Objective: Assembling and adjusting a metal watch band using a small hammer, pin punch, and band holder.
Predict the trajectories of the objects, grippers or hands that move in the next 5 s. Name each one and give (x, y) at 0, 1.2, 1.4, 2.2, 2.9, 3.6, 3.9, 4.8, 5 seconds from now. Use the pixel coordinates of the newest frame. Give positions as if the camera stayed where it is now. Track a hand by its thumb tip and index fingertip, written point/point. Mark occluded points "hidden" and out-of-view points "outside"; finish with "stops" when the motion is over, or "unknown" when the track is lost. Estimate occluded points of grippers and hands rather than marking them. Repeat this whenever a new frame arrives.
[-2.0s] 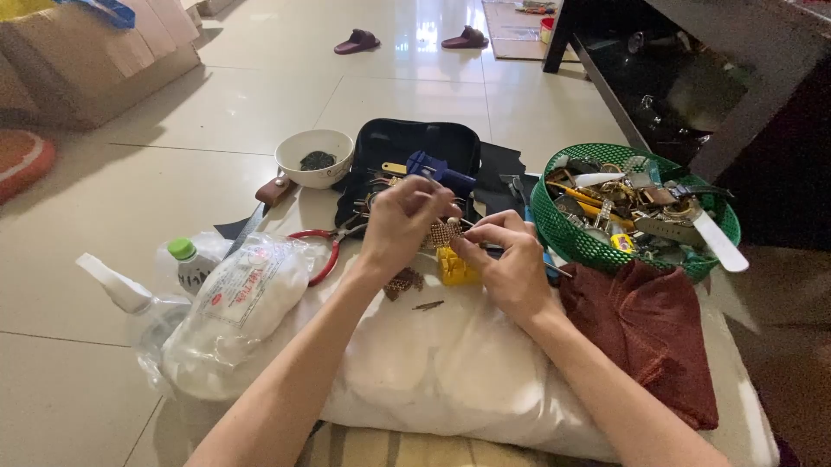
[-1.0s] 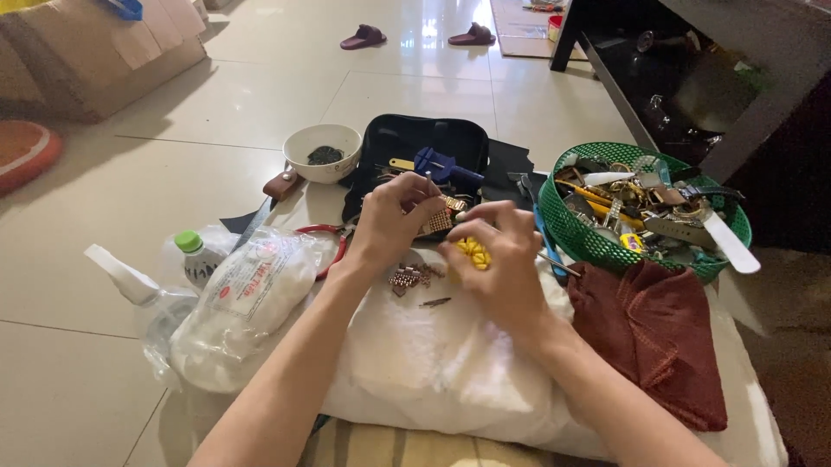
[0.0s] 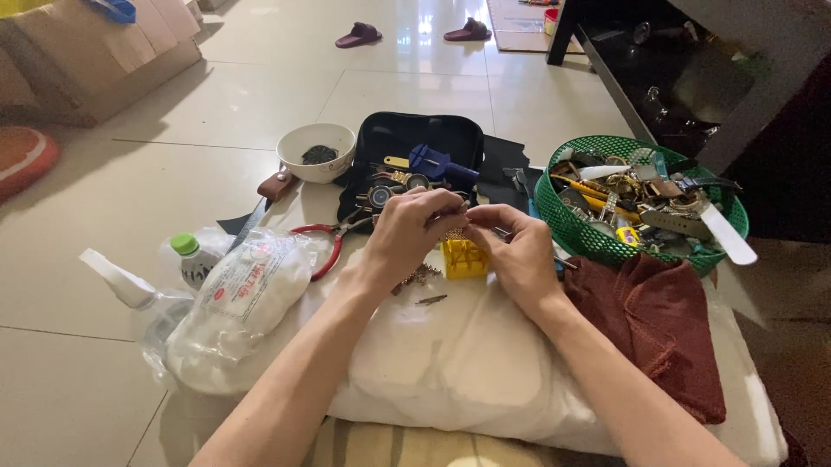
metal link watch band: (456, 232) (455, 233) (455, 234) (454, 233) (449, 237) (439, 240) stops
thin metal pin punch: hidden hidden hidden hidden (447, 216) (445, 219) (445, 220) (449, 189) (450, 190)
left hand: (459, 216)/(467, 205) (456, 216)/(459, 207) (457, 214)/(459, 208) (459, 218)/(459, 209) (447, 225)/(454, 216) (442, 222)/(447, 212) (443, 225)/(447, 215) (455, 201)/(456, 189) (456, 203)/(456, 194)
right hand: (464, 228)/(464, 213) (464, 229)/(460, 215) (464, 230)/(458, 215) (475, 236)/(466, 220) (466, 235)/(460, 221) (454, 255)/(455, 213) (463, 237)/(454, 224) stops

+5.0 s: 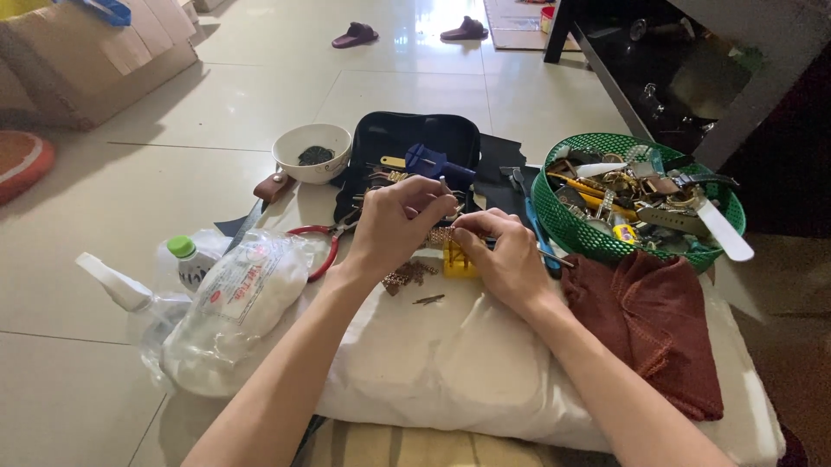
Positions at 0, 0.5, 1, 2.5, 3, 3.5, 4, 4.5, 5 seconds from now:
small watch hammer: (513, 237) (513, 237) (513, 237) (513, 237) (508, 232) (512, 225) (514, 217) (512, 222) (510, 224)
left hand: (451, 202)/(452, 193) (443, 207)/(448, 198) (449, 209)/(451, 202) stops
right hand: (459, 232)/(452, 224) (461, 230)/(453, 221) (459, 232)/(451, 221) (462, 235)/(454, 227) (500, 217)/(492, 208) (518, 230)/(514, 225) stops

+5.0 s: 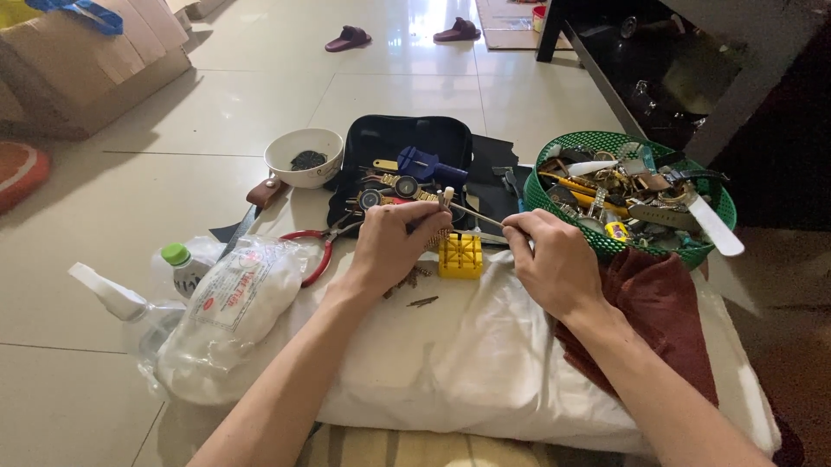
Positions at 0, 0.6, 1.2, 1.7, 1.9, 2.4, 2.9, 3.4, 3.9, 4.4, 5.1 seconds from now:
right hand: (507, 227)/(502, 224) (509, 238)/(497, 232) (467, 281)/(467, 234) (466, 282)/(466, 233) (464, 281)/(467, 232) (464, 280)/(465, 231) (461, 280)/(465, 232) (465, 283)/(465, 234) (465, 276)/(464, 229) (466, 281)/(464, 235) (505, 243)/(503, 236)

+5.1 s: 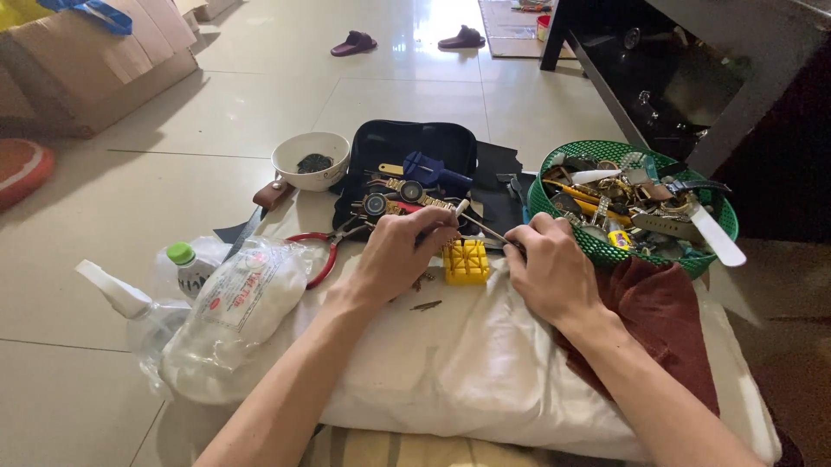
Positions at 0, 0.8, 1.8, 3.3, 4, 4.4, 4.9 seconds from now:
small watch hammer: (514, 243) (510, 210) (515, 207) stops
right hand: (509, 248)/(507, 241) (529, 220)/(512, 204) (533, 219)/(519, 204) stops

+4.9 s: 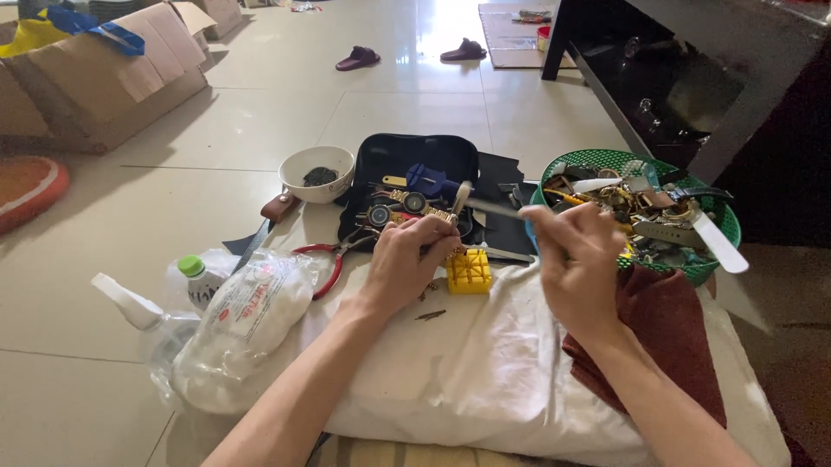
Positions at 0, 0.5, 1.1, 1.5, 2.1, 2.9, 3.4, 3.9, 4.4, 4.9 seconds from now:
small watch hammer: (519, 215) (521, 215) (532, 203) (527, 212) (510, 248) stops
metal link watch band: (456, 252) (456, 250) (456, 252) (457, 253) (450, 247) (446, 241) (421, 232) (419, 235) (435, 241) (442, 239)
left hand: (457, 240)/(455, 236) (457, 238)/(456, 234) (457, 241)/(456, 236) (457, 243)/(456, 239) (450, 237)/(450, 232) (447, 226)/(444, 222) (425, 212)/(421, 207) (431, 218)/(427, 214) (450, 231)/(446, 224) (437, 220)/(434, 220)
right hand: (537, 226)/(524, 213) (539, 224)/(525, 213) (554, 217)/(536, 204) (543, 224)/(531, 212) (510, 250)/(506, 234) (453, 248)/(452, 243) (440, 277)/(436, 272) (450, 294)/(446, 289) (446, 246)/(450, 239) (454, 245)/(455, 241)

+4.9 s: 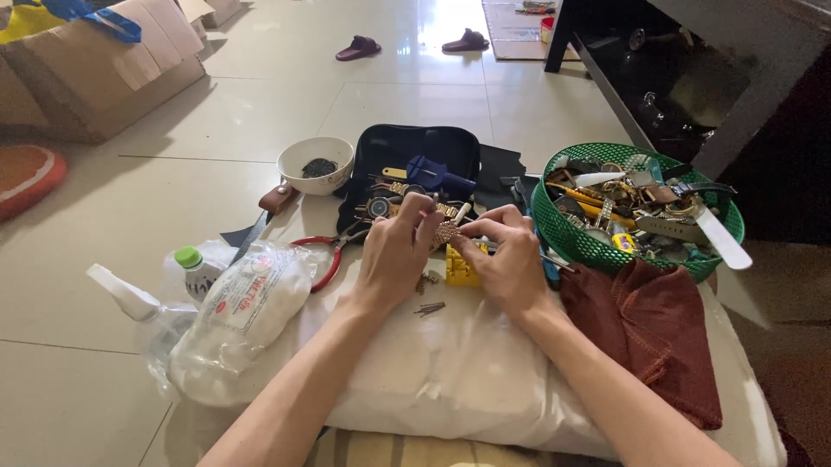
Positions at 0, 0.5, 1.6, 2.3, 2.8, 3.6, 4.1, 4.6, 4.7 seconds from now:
metal link watch band: (444, 232) (430, 228) (447, 241) (442, 249) (444, 249) (443, 249) stops
left hand: (438, 212)/(435, 213) (428, 204)/(419, 203) (450, 220)/(441, 217) stops
right hand: (456, 238)/(457, 234) (432, 261)/(435, 238) (460, 238)/(452, 228) (455, 250)/(450, 239) stops

